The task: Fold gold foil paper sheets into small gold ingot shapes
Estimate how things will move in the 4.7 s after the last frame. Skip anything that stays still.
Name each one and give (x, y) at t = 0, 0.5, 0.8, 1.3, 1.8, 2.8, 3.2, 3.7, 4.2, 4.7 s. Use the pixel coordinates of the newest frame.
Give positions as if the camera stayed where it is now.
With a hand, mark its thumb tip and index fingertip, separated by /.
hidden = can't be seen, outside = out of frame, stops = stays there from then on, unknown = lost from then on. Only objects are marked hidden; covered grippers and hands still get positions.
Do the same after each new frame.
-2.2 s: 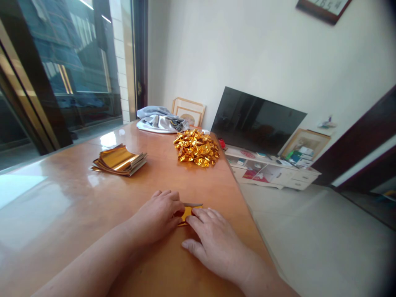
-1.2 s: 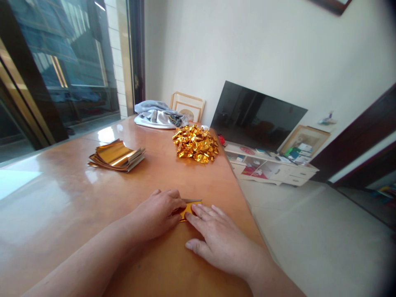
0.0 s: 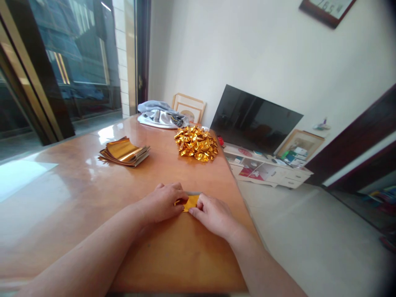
left hand: (184, 207)/(185, 208) (182, 206)/(187, 207) (182, 207)/(187, 207) (180, 206)/(188, 208) (171, 209)/(183, 209) (177, 207)/(186, 208) (185, 205)/(191, 205) (185, 202)/(188, 206) (179, 199)/(181, 201) (175, 201)/(179, 201)
right hand: (191, 209)/(200, 211) (206, 210)/(210, 209) (208, 198)/(208, 200) (196, 208)/(194, 207) (190, 209)/(193, 209) (184, 212)/(189, 207) (195, 211)/(190, 205) (200, 205)/(196, 204) (200, 200)/(199, 202) (201, 201)/(198, 201)

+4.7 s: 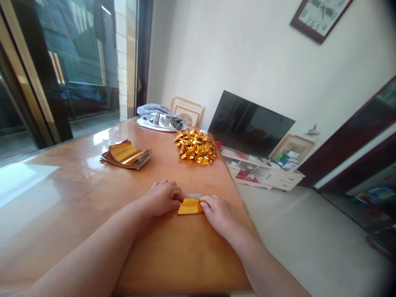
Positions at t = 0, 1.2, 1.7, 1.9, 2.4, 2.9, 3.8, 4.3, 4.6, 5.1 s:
right hand: (204, 203)/(200, 204) (184, 212)/(186, 212) (191, 207)/(190, 213) (193, 207)/(194, 214) (187, 213)/(186, 209) (191, 209)/(190, 205) (192, 204)/(194, 213) (194, 205)/(194, 208) stops

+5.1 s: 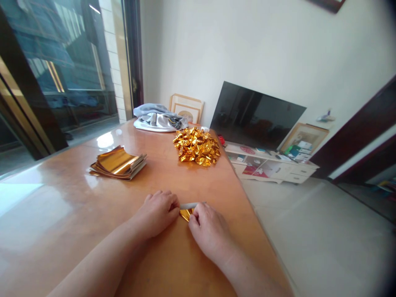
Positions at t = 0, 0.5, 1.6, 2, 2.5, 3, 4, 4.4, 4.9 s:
gold foil paper sheet: (187, 212) (187, 211) (187, 213) (187, 212) (188, 212) (188, 212) (199, 213) (201, 216) (201, 215)
left hand: (177, 208)/(176, 212) (173, 210)/(176, 213) (177, 209)/(175, 212) (174, 208)/(175, 210) (183, 211)/(177, 206) (178, 207)/(182, 205) (191, 217)/(192, 219) (193, 221)/(193, 219) (195, 225)/(192, 219)
right hand: (197, 216)/(196, 219) (197, 216)/(197, 220) (196, 218)/(194, 217) (195, 217)/(191, 218) (195, 217)/(192, 217) (195, 216)/(193, 216) (198, 223)/(206, 215) (216, 219)/(216, 217) (216, 219)/(212, 216)

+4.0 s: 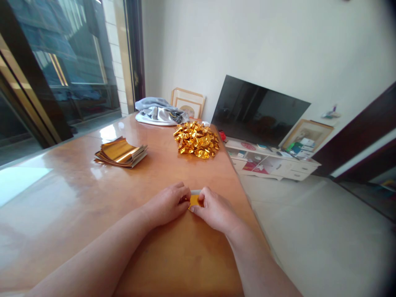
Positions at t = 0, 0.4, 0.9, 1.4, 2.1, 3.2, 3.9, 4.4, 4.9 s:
left hand: (187, 203)/(188, 205) (189, 206)/(189, 205) (190, 209)/(188, 205) (193, 209)/(188, 205) (190, 206)/(189, 206) (191, 213)/(190, 206) (185, 211)/(188, 212) (189, 212)/(189, 212) (189, 208)/(186, 212)
right hand: (194, 208)/(202, 202) (211, 206)/(211, 204) (211, 206)/(207, 203) (211, 211)/(204, 202) (204, 203)/(200, 195) (201, 198)/(203, 185) (205, 205)/(197, 207) (208, 210)/(198, 208) (202, 211)/(200, 209)

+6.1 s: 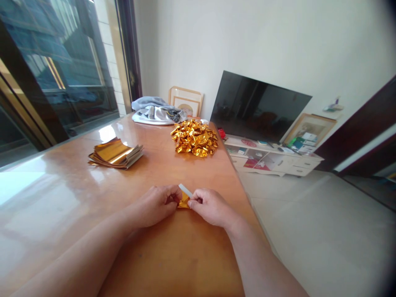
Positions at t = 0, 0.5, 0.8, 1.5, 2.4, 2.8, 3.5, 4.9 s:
left hand: (173, 205)/(179, 204) (171, 207)/(177, 210) (172, 206)/(177, 210) (175, 201)/(190, 201) (174, 206)/(177, 208) (180, 202)/(175, 207) stops
right hand: (191, 203)/(196, 208) (192, 211)/(195, 212) (193, 206)/(197, 210) (193, 213)/(194, 212) (192, 204)/(197, 209) (194, 202)/(197, 207) (195, 204)/(198, 208) (199, 205)/(199, 204)

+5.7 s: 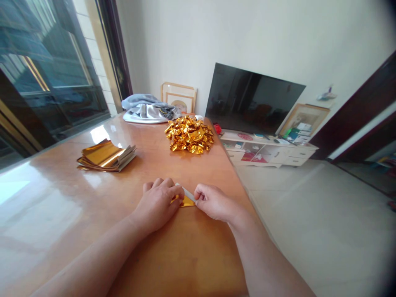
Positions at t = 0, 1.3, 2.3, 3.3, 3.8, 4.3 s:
gold foil paper sheet: (187, 198) (181, 197) (180, 196) stops
left hand: (180, 198)/(181, 201) (173, 198)/(185, 201) (172, 198)/(184, 201) (172, 190)/(165, 197) (169, 193)/(168, 184) (176, 189)/(172, 179)
right hand: (200, 203)/(197, 203) (183, 204)/(195, 196) (182, 202)/(193, 184) (184, 204)/(185, 203) stops

